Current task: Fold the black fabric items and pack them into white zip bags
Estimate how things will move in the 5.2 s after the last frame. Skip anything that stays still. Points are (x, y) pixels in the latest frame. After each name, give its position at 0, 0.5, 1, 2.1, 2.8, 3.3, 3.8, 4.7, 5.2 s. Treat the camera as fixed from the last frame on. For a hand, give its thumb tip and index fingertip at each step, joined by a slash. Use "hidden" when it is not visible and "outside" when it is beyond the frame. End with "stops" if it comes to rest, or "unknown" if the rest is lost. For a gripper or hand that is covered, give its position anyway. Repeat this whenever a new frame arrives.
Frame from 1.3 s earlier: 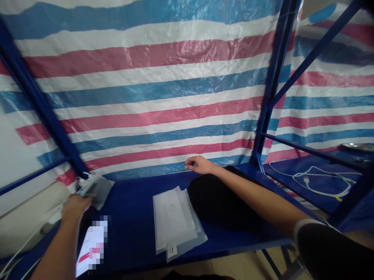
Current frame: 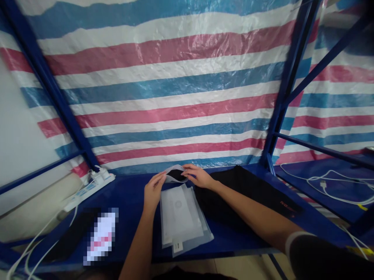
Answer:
frosted white zip bag: (174, 173) (178, 171) (165, 169) (172, 197) (180, 217) stops
black fabric item with red logo: (176, 175) (177, 171) (195, 158) (197, 159) (184, 176) (191, 186) (234, 194) (242, 194) (257, 174)
left hand: (165, 177)/(167, 175) (166, 176)/(167, 172) (153, 176)/(158, 179) (162, 181)/(163, 183) (182, 184)/(182, 165) (170, 168)/(169, 165) (183, 176)/(182, 172) (210, 189)/(211, 178) (211, 145)/(213, 146)
right hand: (187, 177)/(181, 175) (185, 171)/(183, 167) (197, 155)/(194, 154) (201, 151)/(190, 157) (186, 158)/(177, 175) (199, 164)/(191, 182) (254, 179)/(250, 176) (265, 158)/(260, 159) (295, 112)/(292, 114)

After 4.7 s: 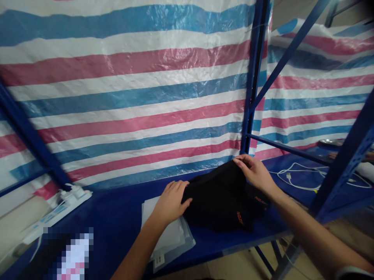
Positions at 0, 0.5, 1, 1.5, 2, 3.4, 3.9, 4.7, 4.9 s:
frosted white zip bag: (165, 232) (165, 232) (165, 232) (162, 244) (159, 258) hidden hidden hidden hidden
black fabric item with red logo: (217, 198) (220, 180) (210, 197) stops
stack of white zip bags: (171, 237) (171, 237) (171, 237) (170, 244) (169, 252) (149, 194) (148, 195) (151, 198) (155, 209)
left hand: (190, 197)/(191, 185) (184, 155)/(186, 155) (174, 190)/(170, 187) unknown
right hand: (236, 161)/(234, 162) (252, 120)/(252, 121) (207, 163)/(205, 159) (159, 188)/(161, 189) (161, 188)/(164, 191) (163, 193)/(159, 184) (161, 193)/(158, 187) (163, 182)/(163, 180) (162, 179)/(161, 187)

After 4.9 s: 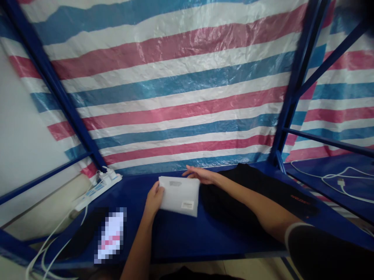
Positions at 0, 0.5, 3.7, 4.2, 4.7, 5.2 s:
stack of white zip bags: (179, 195) (183, 202) (162, 204) stops
left hand: (164, 187)/(165, 182) (169, 188)/(169, 181) (95, 223)/(89, 216) unknown
right hand: (185, 168)/(183, 176) (184, 192)/(181, 189) (207, 183)/(201, 179) stops

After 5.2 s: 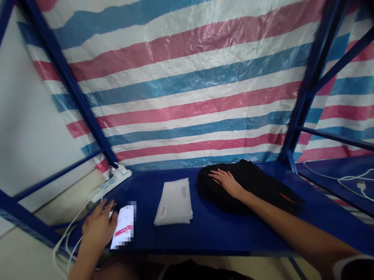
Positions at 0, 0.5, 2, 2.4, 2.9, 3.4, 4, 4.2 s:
black fabric item with red logo: (245, 185) (245, 185) (245, 185) (245, 185) (245, 185) (242, 182) (279, 222) (283, 211)
left hand: (116, 210)/(115, 201) (195, 220)/(198, 205) unknown
right hand: (213, 180)/(208, 175) (213, 180)/(207, 175) (208, 181)/(204, 175) (227, 170)/(220, 168) (282, 203)/(273, 200) (281, 189)/(271, 187) (349, 256)/(334, 251) (325, 219)/(311, 213)

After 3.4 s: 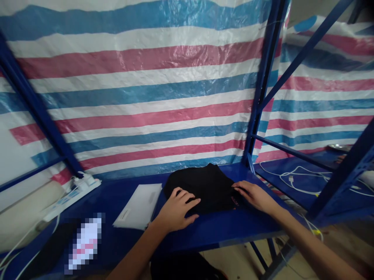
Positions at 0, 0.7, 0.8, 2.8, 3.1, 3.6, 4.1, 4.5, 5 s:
black fabric item with red logo: (202, 187) (219, 218) (221, 209) (198, 202) (198, 208) (200, 215) (204, 224) (204, 225) (205, 231)
left hand: (196, 215)/(201, 201) (196, 248)/(207, 246) (196, 222)/(205, 215) (195, 219)/(189, 186) (186, 223)/(183, 198) (183, 228)/(185, 203) (184, 235)/(193, 224) (195, 250)/(204, 239) (196, 246)/(202, 240)
right hand: (237, 190)/(232, 188) (274, 237)/(266, 235) (261, 210)/(255, 207) unknown

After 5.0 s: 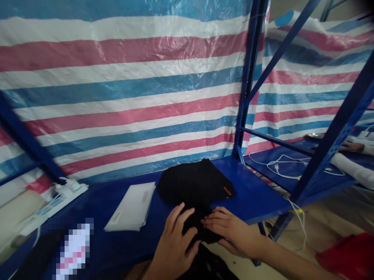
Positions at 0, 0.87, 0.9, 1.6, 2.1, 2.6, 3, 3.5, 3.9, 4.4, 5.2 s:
frosted white zip bag: hidden hidden hidden hidden hidden (136, 201) (139, 184) (162, 166) (165, 170) (169, 179) (169, 183)
black fabric item with red logo: (200, 223) (199, 211) (199, 210) (199, 212) (200, 243) (207, 239) (188, 188) (181, 182) (180, 179) (173, 180) (171, 183)
left hand: (192, 241)/(198, 234) (194, 213)/(198, 209) (194, 210)/(197, 208) (200, 205)/(198, 204) (202, 219)/(197, 218) (146, 199)/(142, 198) (137, 188)/(136, 185) (163, 185)/(166, 171) (174, 187)/(178, 173) (168, 175)/(164, 168) (171, 184)/(170, 180)
right hand: (218, 246)/(202, 231) (205, 212)/(198, 206) (204, 210)/(198, 206) (204, 206)/(198, 200) (204, 254)/(205, 235) (211, 233)/(213, 231) (193, 184)/(194, 187) (181, 178)/(182, 180) (180, 171)/(182, 171) (179, 178)/(179, 175) (178, 183)/(179, 178)

